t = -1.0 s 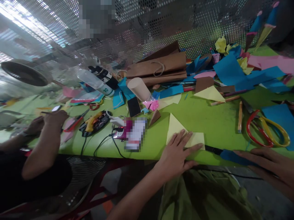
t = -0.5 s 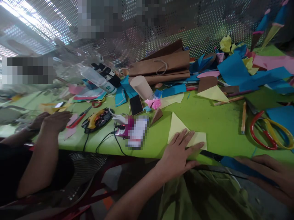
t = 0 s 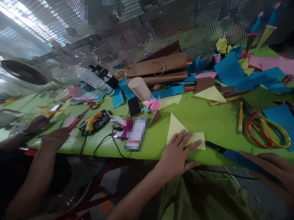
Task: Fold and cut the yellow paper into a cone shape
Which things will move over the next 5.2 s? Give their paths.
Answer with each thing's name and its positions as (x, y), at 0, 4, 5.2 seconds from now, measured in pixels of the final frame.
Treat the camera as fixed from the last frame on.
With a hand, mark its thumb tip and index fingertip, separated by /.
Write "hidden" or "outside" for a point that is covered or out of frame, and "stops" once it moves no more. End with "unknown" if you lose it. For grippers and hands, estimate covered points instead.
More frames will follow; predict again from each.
yellow paper sheet: hidden (186, 139) (195, 112)

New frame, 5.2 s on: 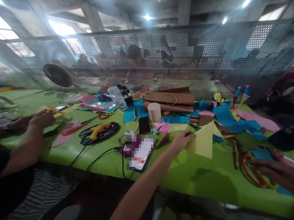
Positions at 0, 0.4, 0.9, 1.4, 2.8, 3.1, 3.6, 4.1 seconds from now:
yellow paper sheet: (202, 141) (203, 128) (203, 130) (202, 152) (201, 163) (201, 164) (202, 165) (200, 163)
left hand: (196, 135)/(194, 138) (199, 131)/(194, 123) (193, 129)/(196, 131) (192, 158)/(179, 136) (187, 167)/(187, 158) (186, 168)/(185, 153) (188, 167)/(187, 163) (187, 166)/(187, 162)
right hand: (257, 161)/(246, 157) (206, 129)/(213, 136) (214, 130)/(216, 136) (223, 163)/(211, 155) (214, 165)/(224, 175) (215, 166)/(212, 154) (219, 176)/(211, 166) unknown

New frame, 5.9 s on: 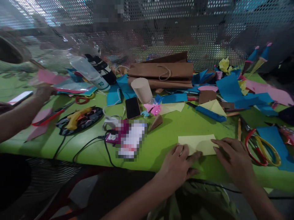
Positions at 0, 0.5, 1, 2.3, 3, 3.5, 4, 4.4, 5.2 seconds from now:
yellow paper sheet: (197, 145) (198, 145) (198, 146) (197, 150) (199, 149) (206, 154) (202, 147) stops
left hand: (198, 172)/(200, 152) (195, 173)/(197, 153) (180, 172)/(185, 154) (189, 157)/(190, 136) (183, 152)/(181, 135) (192, 185)/(200, 158) (187, 151)/(187, 153) (185, 146)/(184, 139) (184, 147)/(184, 141)
right hand: (216, 149)/(211, 143) (215, 171)/(208, 157) (219, 172)/(213, 156) (201, 143)/(201, 145) (217, 145)/(204, 139) (226, 155)/(213, 150) (221, 158)/(219, 159) (220, 155)/(216, 143) unknown

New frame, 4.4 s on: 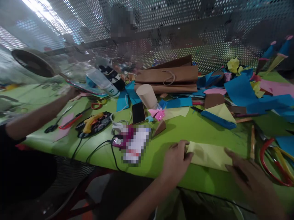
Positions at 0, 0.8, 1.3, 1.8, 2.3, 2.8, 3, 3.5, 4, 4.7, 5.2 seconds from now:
yellow paper sheet: (209, 156) (208, 157) (207, 157) (207, 156) (207, 155) (208, 156) (207, 155) (212, 155) (219, 156) (210, 123) (199, 122)
left hand: (189, 154)/(188, 146) (188, 155)/(188, 149) (188, 153)/(189, 150) (190, 157)/(199, 152) (207, 186)/(213, 165) (201, 187)/(204, 162) (192, 185)/(195, 161) (185, 183)/(187, 160) (213, 171)/(210, 147) (204, 130)/(200, 125) (193, 123)/(188, 123)

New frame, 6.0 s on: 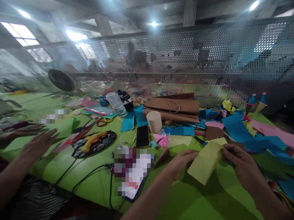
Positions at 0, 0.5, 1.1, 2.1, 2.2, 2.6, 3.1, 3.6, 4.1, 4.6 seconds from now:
yellow paper sheet: (205, 162) (209, 164) (210, 163) (207, 161) (204, 162) (207, 156) (205, 154) (206, 152) (207, 142) (203, 144)
left hand: (201, 153)/(201, 155) (204, 158)/(206, 160) (201, 164)/(210, 161) (193, 148)/(194, 149) (192, 147)/(192, 148) (193, 147)/(192, 145) (192, 147)/(190, 145) (192, 147)/(190, 144) (194, 149)/(193, 140) (203, 156)/(201, 149)
right hand: (222, 150)/(223, 148) (223, 149)/(223, 146) (223, 149)/(222, 147) (216, 157)/(215, 151) (216, 156)/(215, 150) (220, 153)/(220, 140) (226, 157)/(220, 149) (222, 157)/(221, 153) (225, 151)/(228, 153) (220, 153)/(221, 153)

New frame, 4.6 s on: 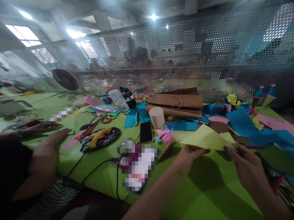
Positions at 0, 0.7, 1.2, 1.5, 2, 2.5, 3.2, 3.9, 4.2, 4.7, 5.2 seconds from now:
yellow paper sheet: (207, 139) (213, 154) (215, 154) (208, 153) (213, 165) (221, 171) (224, 165) (219, 164) (214, 173) (210, 162) (219, 155)
left hand: (207, 150)/(204, 144) (207, 149)/(206, 148) (211, 154)/(207, 150) (202, 146)/(199, 150) (207, 156)/(207, 160) (210, 161)/(208, 166) (210, 161)/(209, 164) (210, 158)/(208, 154) (209, 159)/(208, 164) (203, 150)/(202, 154) (204, 153)/(201, 156)
right hand: (225, 148)/(226, 147) (220, 150)/(219, 145) unknown

